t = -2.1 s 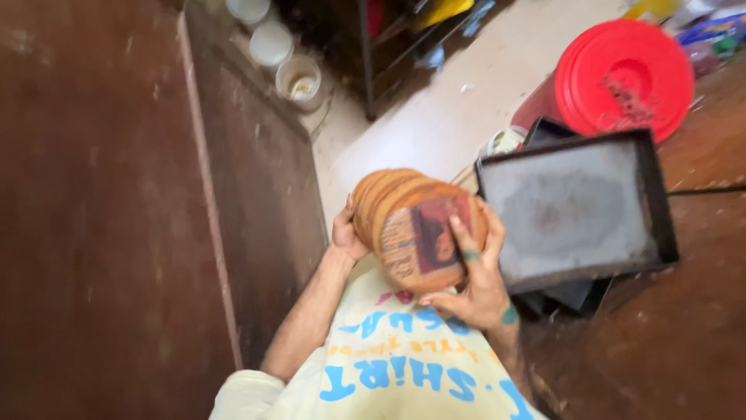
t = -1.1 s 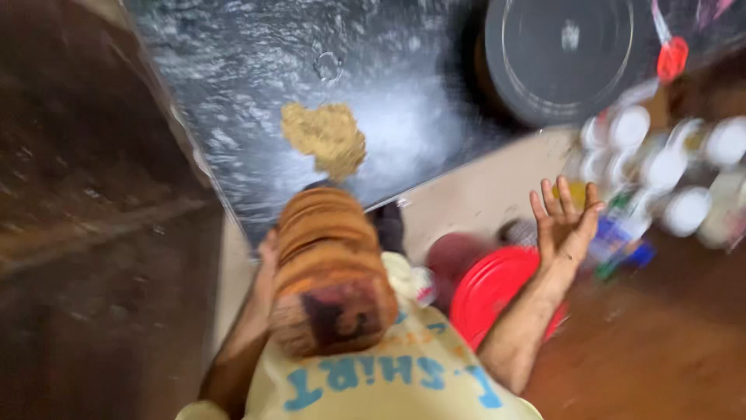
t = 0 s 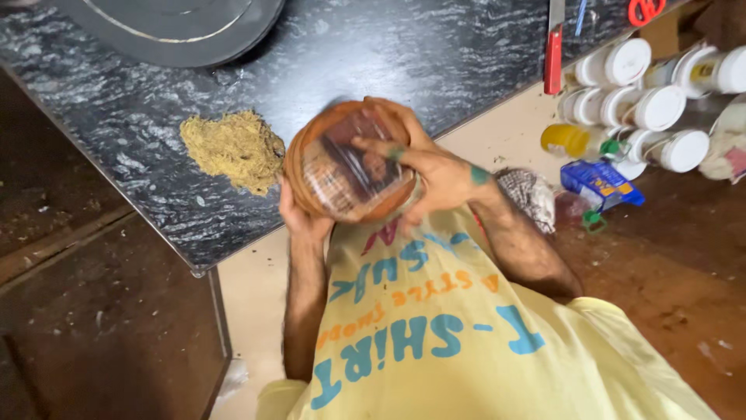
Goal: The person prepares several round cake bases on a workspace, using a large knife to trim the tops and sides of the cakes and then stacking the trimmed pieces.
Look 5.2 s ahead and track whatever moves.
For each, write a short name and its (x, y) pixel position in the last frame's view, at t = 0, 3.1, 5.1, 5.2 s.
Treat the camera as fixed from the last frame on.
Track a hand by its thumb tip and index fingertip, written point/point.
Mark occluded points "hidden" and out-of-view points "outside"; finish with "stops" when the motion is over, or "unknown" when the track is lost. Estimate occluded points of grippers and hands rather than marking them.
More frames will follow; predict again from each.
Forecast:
short stack of round cakes: (350, 161) (401, 134) stops
newspaper liner with portrait: (353, 163) (403, 135) stops
left hand: (275, 179)/(300, 158) outside (385, 8)/outside (423, 30)/(396, 8)
right hand: (404, 240)/(353, 141) outside unknown

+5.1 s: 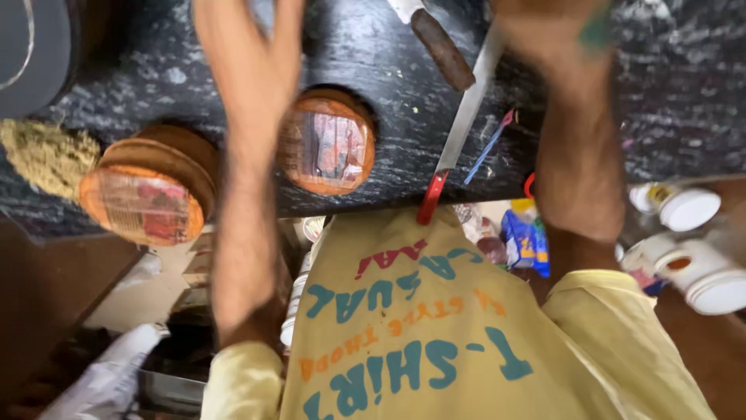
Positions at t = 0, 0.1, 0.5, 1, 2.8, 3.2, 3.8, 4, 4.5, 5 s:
red-handled scissors: (530, 184) (530, 184) (530, 184) (530, 184) (413, 224) (309, 40) (301, 60) stops
small blue and pink brush: (490, 147) (490, 147) (490, 147) (482, 179) hidden hidden hidden hidden hidden hidden
long red-handled knife: (463, 123) (463, 123) (463, 123) (463, 123) (463, 123) (463, 123) (405, 105) (386, 111) (394, 108) (367, 135)
blue-handled palette knife: hidden hidden hidden hidden outside outside outside (720, 194) (659, 130) (631, 146)
wooden-handled knife: (425, 29) (425, 29) (425, 29) (425, 29) (425, 29) (425, 29) (425, 29) (425, 29) (425, 29) (399, 55)
left hand: (308, 33)/(271, 7) (350, 75)/(321, 40) (499, 144)/(500, 109) (476, 248)/(475, 241) (430, 243)/(425, 247) (313, 76)/(299, 24) (419, 199)/(404, 182) (408, 175)/(392, 165) (400, 171)/(380, 169) (381, 176)/(369, 168)

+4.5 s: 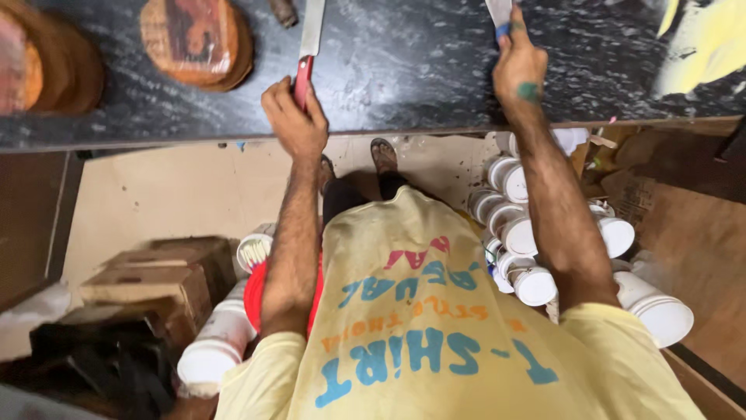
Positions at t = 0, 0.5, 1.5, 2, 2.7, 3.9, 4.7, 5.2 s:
short stack of round cakes: (196, 41) (196, 41) (81, 90) (111, 97) (155, 80) (43, 92) stops
round golden cake layers: (26, 61) (26, 61) (26, 61) (26, 61) (26, 61) outside outside outside
long red-handled knife: (311, 33) (280, 50) (333, 97) stops
blue-handled palette knife: (500, 14) (489, 46) (175, 118) stops
wooden-handled knife: (283, 10) (236, 22) (161, 41) (138, 38) hidden (136, 65) stops
newspaper liner with portrait: (186, 33) (186, 33) (186, 33) (74, 97) outside hidden hidden hidden
newspaper liner with red print: (29, 119) (29, 119) (29, 119) (29, 119) (29, 119) outside (138, 204) (89, 192)
left hand: (308, 84)/(287, 73) (292, 96)/(280, 82) (127, 113)/(135, 125) (162, 122)/(119, 95) (153, 77)/(122, 72) outside outside outside
right hand: (506, 31)/outside (514, 132)/(519, 115) (220, 69)/(212, 48) (178, 62)/(180, 63) outside outside (111, 174)/(104, 164) (24, 146)/(49, 156)

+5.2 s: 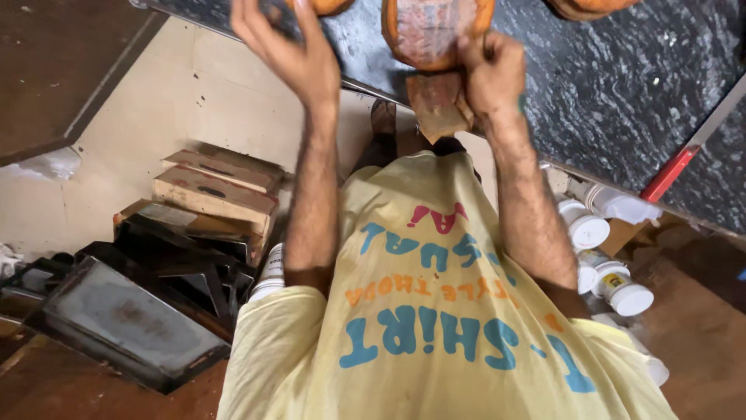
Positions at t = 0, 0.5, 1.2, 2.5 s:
short stack of round cakes: (592, 7) (592, 7) hidden outside
round golden cake layers: (321, 5) outside stops
round golden cake layers: (437, 28) (444, 30) (460, 27) (460, 27)
newspaper liner with red print: (438, 105) (501, 111) (584, 120) (734, 175)
pale newspaper liner: (434, 26) (636, 29) (580, 118) (728, 174)
left hand: (303, 8)/outside (422, 53)/(393, 47) (498, 143)/(494, 146) outside
right hand: (461, 36)/(468, 57) (705, 16)/(722, 28) (578, 124)/(608, 119) (695, 182)/(742, 166)

